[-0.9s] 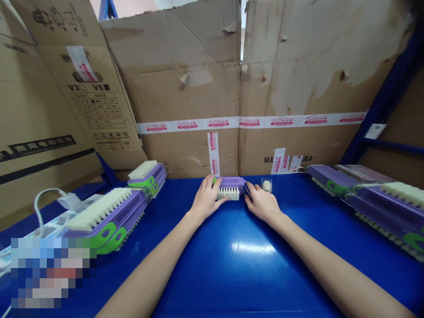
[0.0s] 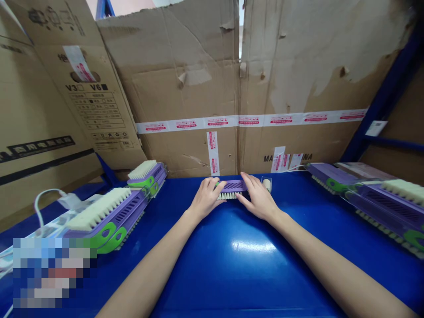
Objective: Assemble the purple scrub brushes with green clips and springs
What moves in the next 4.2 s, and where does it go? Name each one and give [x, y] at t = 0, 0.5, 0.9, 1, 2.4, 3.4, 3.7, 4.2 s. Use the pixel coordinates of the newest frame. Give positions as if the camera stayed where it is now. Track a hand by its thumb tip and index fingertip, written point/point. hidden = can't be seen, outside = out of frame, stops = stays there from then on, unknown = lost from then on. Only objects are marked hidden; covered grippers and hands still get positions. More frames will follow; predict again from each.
purple scrub brush: [231, 188] [232, 189] [230, 188] [229, 189] [232, 189] [234, 188] [234, 182] [233, 177]
green U-shaped end clip: [216, 185] [215, 188] [216, 195] [216, 196] [200, 192] stops
small green slotted clip: hidden hidden hidden hidden hidden [205, 167] [219, 168] [228, 172]
metal coil spring: hidden hidden hidden hidden hidden [190, 169] [201, 170] [205, 171]
left hand: [224, 200]/[227, 183] [223, 191]/[217, 175] [222, 197]/[215, 174] [222, 199]/[217, 175] [206, 197]/[211, 185] [180, 168]/[179, 170] [187, 167]/[187, 172] [196, 168]/[195, 173]
right hand: [237, 193]/[240, 172] [238, 194]/[237, 177] [239, 197]/[235, 180] [238, 198]/[235, 180] [238, 197]/[241, 174] [239, 195]/[243, 174] [238, 188]/[245, 168] [245, 187]/[244, 177]

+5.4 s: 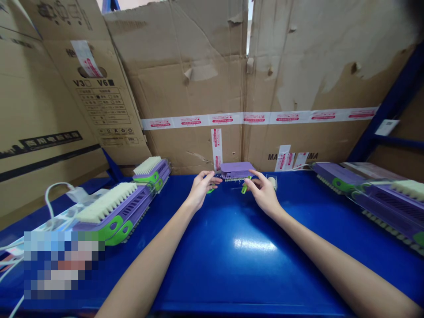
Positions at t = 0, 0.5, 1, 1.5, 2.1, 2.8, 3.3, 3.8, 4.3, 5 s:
small green slotted clip: [246, 185] [246, 188] [222, 204] hidden hidden [236, 193] [242, 190] [240, 186] [271, 172] [269, 179]
metal coil spring: [227, 179] [260, 185] [241, 207] [241, 207] [235, 198] [217, 176] [221, 177] [221, 179] [213, 176] [212, 175]
left hand: [216, 171]/[213, 175] [220, 175]/[217, 188] [229, 188]/[225, 187] [227, 197]/[227, 196] [229, 198]/[230, 196] [237, 186]/[230, 181] [225, 176]/[219, 176] [220, 172]/[216, 178] [219, 172]/[213, 181] [218, 173]/[213, 181]
right hand: [246, 179]/[247, 170] [247, 179]/[244, 177] [243, 183]/[241, 183] [234, 197]/[231, 191] [235, 193]/[233, 186] [238, 188]/[237, 180] [242, 184]/[239, 179] [239, 187]/[238, 174] [266, 172]/[270, 166] [265, 177]/[271, 177]

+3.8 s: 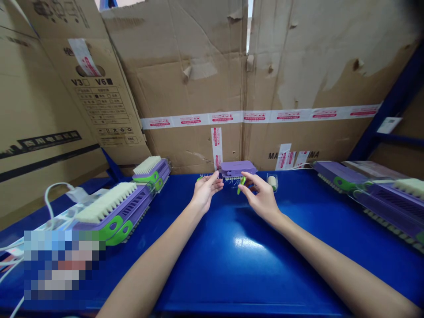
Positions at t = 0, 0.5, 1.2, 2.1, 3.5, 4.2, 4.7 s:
small green slotted clip: [241, 185] [272, 171] [270, 178] hidden [308, 168] [306, 166] [311, 169]
metal coil spring: [221, 178] [213, 175] [213, 174] [212, 175] [212, 174] [217, 179] [227, 179]
left hand: [221, 171]/[216, 177] [219, 171]/[213, 180] [219, 172]/[214, 180] [218, 172]/[213, 180] [219, 173]/[214, 180] [226, 177]/[221, 184] [227, 178]/[224, 185]
right hand: [240, 186]/[239, 173] [267, 171]/[271, 164] [266, 176]/[272, 176] [277, 181]/[278, 180] [300, 176]/[301, 172] [298, 175]/[299, 172] [231, 189]/[227, 178]

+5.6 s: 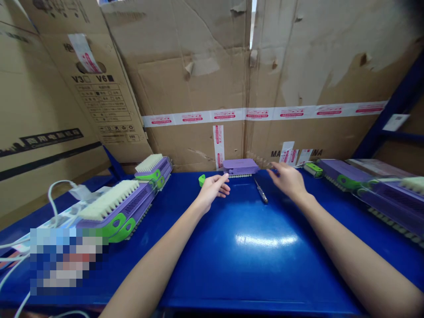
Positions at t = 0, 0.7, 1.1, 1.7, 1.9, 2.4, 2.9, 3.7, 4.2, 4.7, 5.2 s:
green U-shaped end clip: [202, 180] [202, 180] [212, 184] [213, 185] [216, 181] [233, 176] [299, 168] stops
metal coil spring: [262, 162] [306, 173] [309, 176] [315, 180] stops
left hand: [230, 173]/[229, 183] [223, 181]/[222, 184] [212, 179]/[210, 179] [211, 188]/[212, 183] [217, 187]/[217, 186] [237, 189]/[240, 181] [230, 185]/[231, 177] [232, 188]/[232, 180] [231, 188]/[232, 180] [227, 188]/[228, 180] [228, 189]/[228, 181]
right hand: [269, 170]/[269, 165] [309, 178]/[314, 179] [310, 177]/[318, 180] [285, 168]/[286, 164] [261, 173]/[260, 166] [240, 184]/[236, 178] [297, 173]/[301, 169] [297, 174]/[304, 172] [299, 171]/[306, 169] [301, 172]/[303, 169] [299, 173]/[301, 169]

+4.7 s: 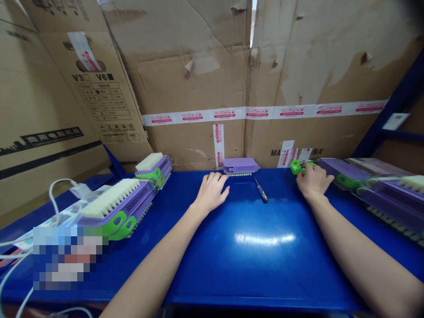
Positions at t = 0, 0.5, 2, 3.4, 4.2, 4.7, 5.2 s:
purple scrub brush with green clip: [348, 174] [348, 174] [342, 174] [233, 172] [227, 183] [217, 176] [218, 176]
left hand: [228, 187]/[228, 179] [228, 188]/[228, 180] [227, 188]/[227, 179] [236, 188]/[227, 163] [231, 195]/[219, 176] [223, 183]/[207, 174] [224, 184]/[208, 174]
right hand: [301, 171]/[303, 168] [299, 172]/[301, 168] [329, 166]/[338, 166] [241, 179]/[236, 158] [245, 163]/[246, 154] [241, 169]/[243, 154] [240, 171]/[240, 157]

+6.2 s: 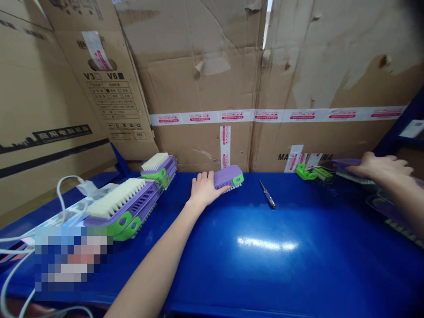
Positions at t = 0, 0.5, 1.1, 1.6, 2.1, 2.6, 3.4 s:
purple scrub brush: [352, 170] [345, 173] [359, 178] stops
purple scrub brush with green clip: [225, 179] [225, 178] [225, 178] [239, 181] [241, 182] [240, 184] [242, 187]
left hand: [229, 186]/[213, 175] [229, 186]/[213, 175] [230, 187]/[214, 174] [236, 192]/[232, 178] [231, 191]/[232, 179] [234, 198]/[230, 173] [232, 196]/[233, 174]
right hand: [343, 163]/[364, 160] [332, 162]/[352, 166] [318, 164]/[327, 163] [254, 190]/[250, 177] [251, 193]/[256, 171] [252, 195]/[251, 176] [253, 197]/[250, 174]

